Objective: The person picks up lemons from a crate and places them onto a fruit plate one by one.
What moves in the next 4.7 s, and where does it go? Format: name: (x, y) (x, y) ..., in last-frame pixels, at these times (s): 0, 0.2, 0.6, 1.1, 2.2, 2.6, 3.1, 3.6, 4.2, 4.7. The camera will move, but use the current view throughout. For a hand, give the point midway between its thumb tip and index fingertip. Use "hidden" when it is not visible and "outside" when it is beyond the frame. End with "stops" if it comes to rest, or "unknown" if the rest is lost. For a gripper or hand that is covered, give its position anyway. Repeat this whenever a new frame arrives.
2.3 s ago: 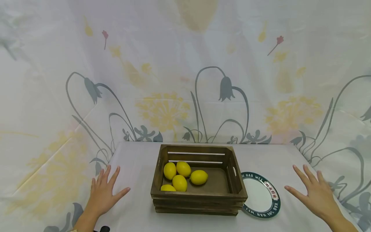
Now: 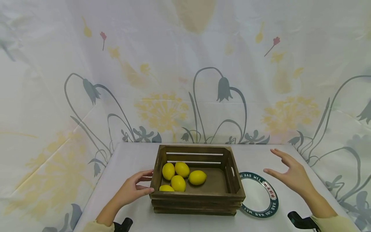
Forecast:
right hand: (269, 159) (265, 157) (258, 152) (249, 147) (230, 142) (223, 142) (213, 143) (203, 147) (195, 157) (194, 164)

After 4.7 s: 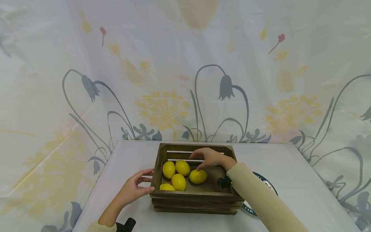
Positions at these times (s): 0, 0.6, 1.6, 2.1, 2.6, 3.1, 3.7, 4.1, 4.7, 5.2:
yellow lemon: (198, 177) (198, 176) (196, 175) (193, 173) (187, 167) (184, 159) (188, 146) (193, 140) (203, 137) (214, 135)
right hand: (195, 163) (198, 173) (196, 175) (194, 171) (189, 166) (185, 158) (190, 145) (195, 139) (205, 136) (216, 134)

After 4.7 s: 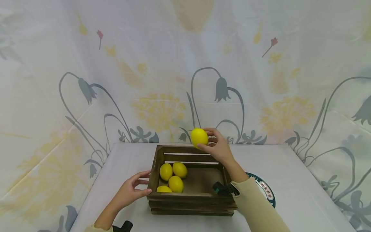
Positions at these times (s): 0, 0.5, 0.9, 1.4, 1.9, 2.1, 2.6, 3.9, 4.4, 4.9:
yellow lemon: (199, 138) (210, 136) (218, 138) (228, 144) (237, 149) (241, 151) (249, 157) (251, 172) (247, 177) (247, 179)
right hand: (202, 137) (213, 136) (222, 137) (231, 143) (240, 148) (243, 149) (251, 155) (253, 170) (249, 174) (249, 175)

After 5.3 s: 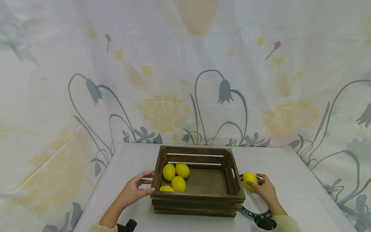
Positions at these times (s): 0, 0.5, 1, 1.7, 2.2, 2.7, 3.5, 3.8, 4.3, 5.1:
right hand: (253, 177) (255, 170) (260, 159) (259, 149) (255, 141) (248, 137) (234, 131) (228, 131) (216, 133) (200, 140)

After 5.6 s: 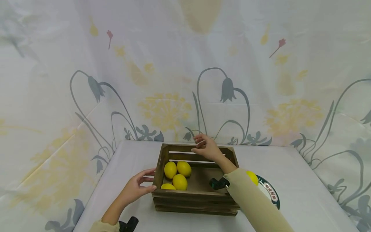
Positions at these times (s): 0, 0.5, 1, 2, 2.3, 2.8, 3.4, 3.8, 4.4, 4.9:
yellow lemon: (184, 168) (184, 168) (184, 168) (188, 172) (190, 173) (189, 173) (182, 169) (179, 161) (184, 149) (193, 142)
right hand: (194, 144) (188, 153) (185, 161) (188, 173) (189, 174) (187, 172) (181, 166) (180, 158) (186, 145) (196, 140)

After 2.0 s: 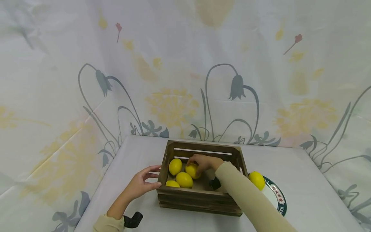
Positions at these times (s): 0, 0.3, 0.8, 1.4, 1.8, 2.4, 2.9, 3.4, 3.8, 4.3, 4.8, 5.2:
yellow lemon: (193, 170) (195, 171) (195, 171) (187, 166) (185, 158) (190, 147) (200, 140) (209, 140) (217, 141) (230, 143) (240, 149) (248, 152)
right hand: (193, 170) (194, 172) (192, 170) (187, 164) (186, 155) (192, 143) (203, 138) (212, 137) (220, 139) (233, 141) (244, 146) (251, 149)

